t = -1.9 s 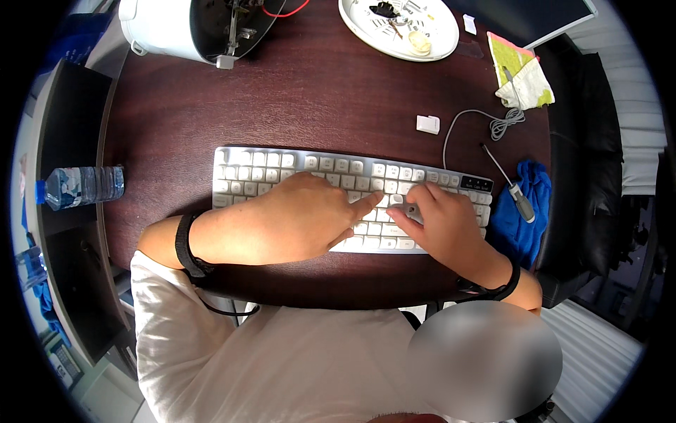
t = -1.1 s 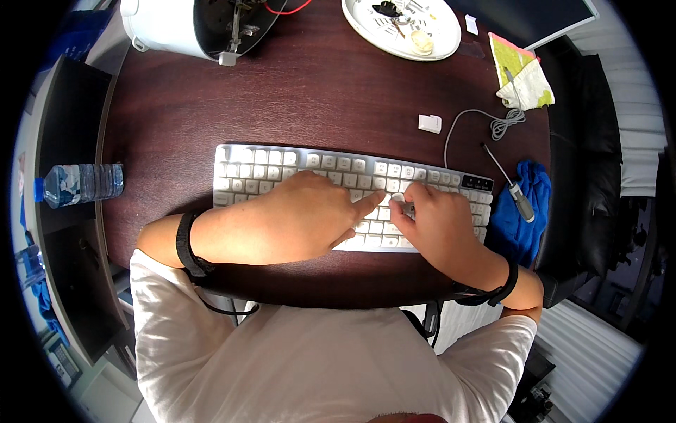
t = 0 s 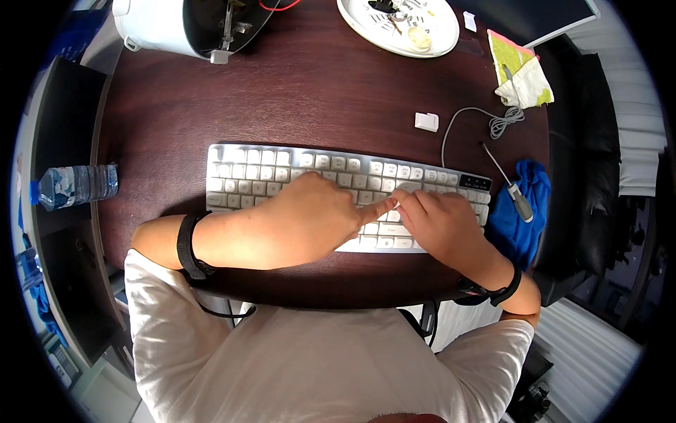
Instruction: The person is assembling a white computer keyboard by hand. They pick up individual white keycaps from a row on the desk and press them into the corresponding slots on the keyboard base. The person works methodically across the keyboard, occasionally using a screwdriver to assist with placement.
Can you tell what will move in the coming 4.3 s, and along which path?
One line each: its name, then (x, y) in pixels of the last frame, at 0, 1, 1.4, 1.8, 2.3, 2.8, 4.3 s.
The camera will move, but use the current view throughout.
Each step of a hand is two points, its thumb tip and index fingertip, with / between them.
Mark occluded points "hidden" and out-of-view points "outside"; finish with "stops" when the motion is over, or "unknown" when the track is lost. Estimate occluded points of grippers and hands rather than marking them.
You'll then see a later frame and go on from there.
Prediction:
white L-shaped Enter keycap: (427, 122) (427, 122) (427, 122) (427, 122) (427, 122) (427, 122) (412, 134)
wide white Backspace keycap: (398, 200) (397, 199) (401, 200) (401, 199) (399, 200) (399, 199) (409, 189)
left hand: (346, 226)/(387, 193) (348, 231)/(385, 197) (345, 228)/(392, 199) (346, 226)/(392, 196) (342, 223)/(384, 196) (345, 223)/(390, 196) (347, 229)/(370, 191)
right hand: (403, 213)/(402, 201) (401, 213)/(402, 206) (400, 213)/(403, 198) (400, 212)/(402, 197) (398, 211)/(402, 201) (403, 208)/(406, 204) (422, 144)/(423, 128)

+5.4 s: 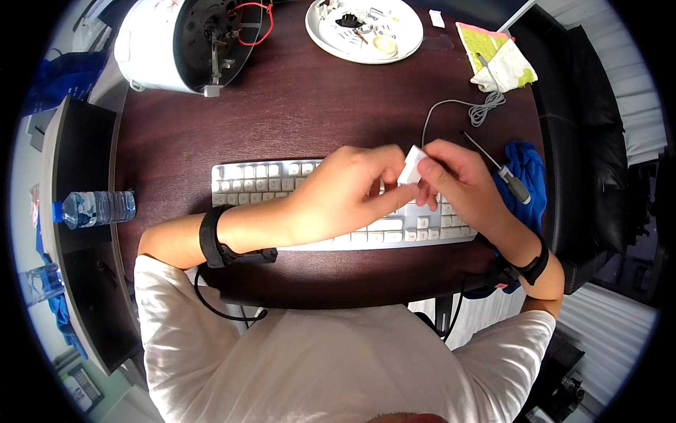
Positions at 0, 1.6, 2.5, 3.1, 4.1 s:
white computer keyboard: (346, 205) (346, 205) (346, 202) (318, 203) (314, 200)
gray-handled screwdriver: (501, 169) (501, 169) (504, 171) (304, 209) (258, 215)
white L-shaped Enter keycap: (412, 166) (393, 204) (393, 204) hidden hidden
left hand: (406, 198)/(394, 187) (355, 244)/(377, 212) (261, 250)/(251, 166) (232, 186)/(228, 158) (233, 208)/(236, 160)
right hand: (416, 164)/(409, 176) (432, 182)/(445, 177) (514, 178)/(517, 176) (319, 224)/(338, 208) (265, 239)/(304, 225)

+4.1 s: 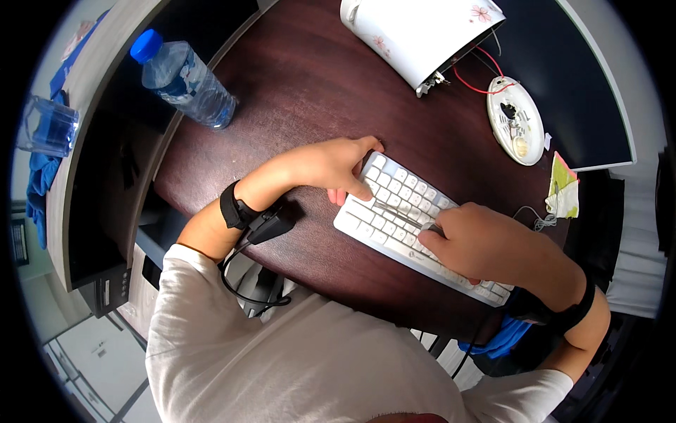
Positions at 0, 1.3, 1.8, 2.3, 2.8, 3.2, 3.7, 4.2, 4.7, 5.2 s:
gray-handled screwdriver: (425, 227) (434, 226) (448, 237) (439, 235) (442, 239) (439, 236) (453, 241) (455, 248) (456, 246) (462, 234)
white rectangular Tab keycap: hidden (367, 193) (341, 148) stops
left hand: (366, 197)/(378, 153) (363, 206)/(366, 194) (344, 162)/(343, 150) (339, 165)/(346, 149) (338, 163)/(355, 147) (373, 211)/(381, 202) (377, 199)/(380, 194) (377, 201)/(379, 195) (389, 205)/(381, 201) (269, 258)/(264, 253)
right hand: (422, 250)/(450, 252) (424, 238)/(445, 238) (444, 245)/(464, 256) (425, 248)/(457, 250) (434, 253)/(455, 258) (431, 248)/(450, 252) (449, 256)/(469, 261) (449, 262)/(473, 269) (458, 259)/(483, 260) (473, 241)/(496, 248)

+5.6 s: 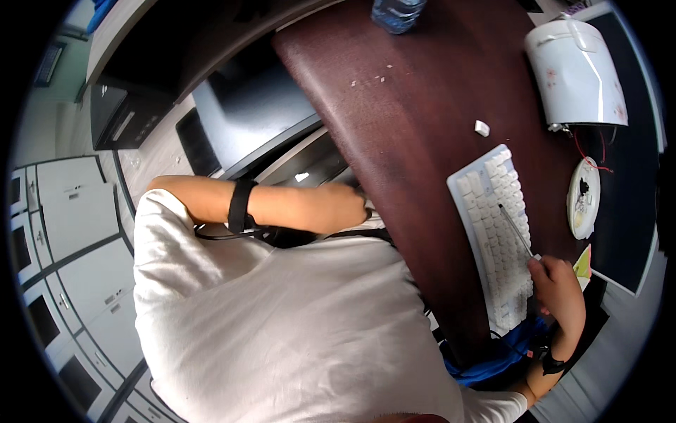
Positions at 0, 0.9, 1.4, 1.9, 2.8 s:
gray-handled screwdriver: (530, 254) (515, 246) (511, 245) (510, 245) (518, 250)
small square white keycap: (302, 177) hidden hidden (493, 101) (486, 110)
left hand: (344, 215)/(354, 212) (361, 206)/(375, 199) (357, 237)/(361, 236) (491, 111)/(490, 107) (464, 123)/(472, 105)
right hand: (530, 263)/(538, 284) (512, 255)/(515, 270) (508, 255)/(513, 268) (507, 255)/(510, 269) (512, 259)/(513, 275)

